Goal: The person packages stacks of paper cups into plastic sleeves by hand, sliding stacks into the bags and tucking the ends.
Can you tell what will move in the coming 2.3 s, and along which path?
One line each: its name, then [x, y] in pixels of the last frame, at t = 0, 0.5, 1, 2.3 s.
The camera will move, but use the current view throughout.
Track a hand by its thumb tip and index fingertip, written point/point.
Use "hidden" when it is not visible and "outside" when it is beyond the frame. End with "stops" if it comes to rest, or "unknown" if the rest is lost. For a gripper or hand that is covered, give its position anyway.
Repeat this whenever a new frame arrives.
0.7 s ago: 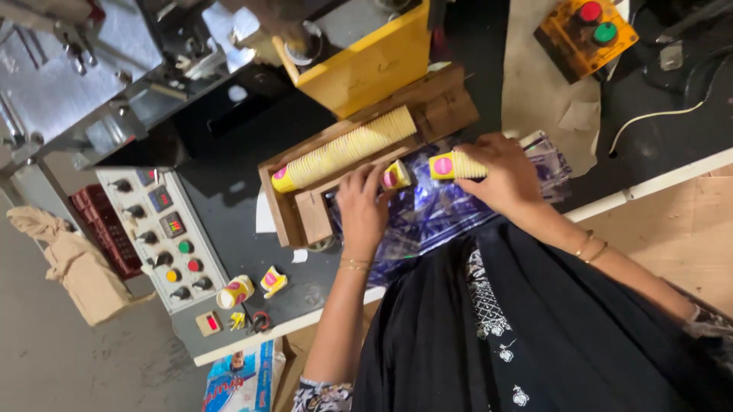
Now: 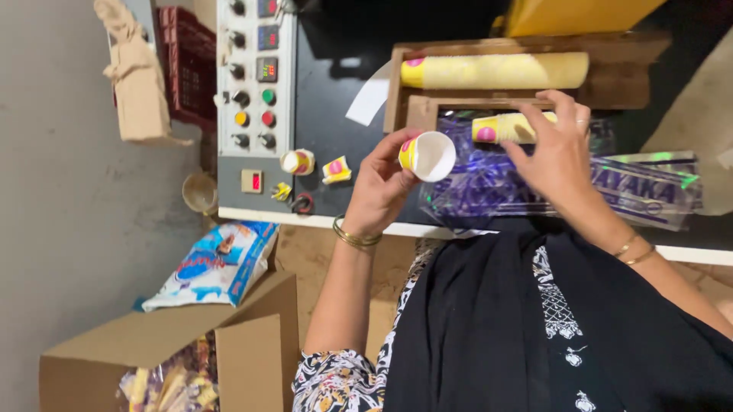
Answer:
single yellow paper cup: [427, 156] [435, 179] [431, 183] hidden
left hand: [418, 171]/[421, 133] [435, 203]/[427, 158] [438, 195]/[425, 161] [311, 161]/[305, 153]
right hand: [506, 149]/[518, 111] [485, 186]/[481, 172] [465, 195]/[456, 185] [495, 216]/[494, 197]

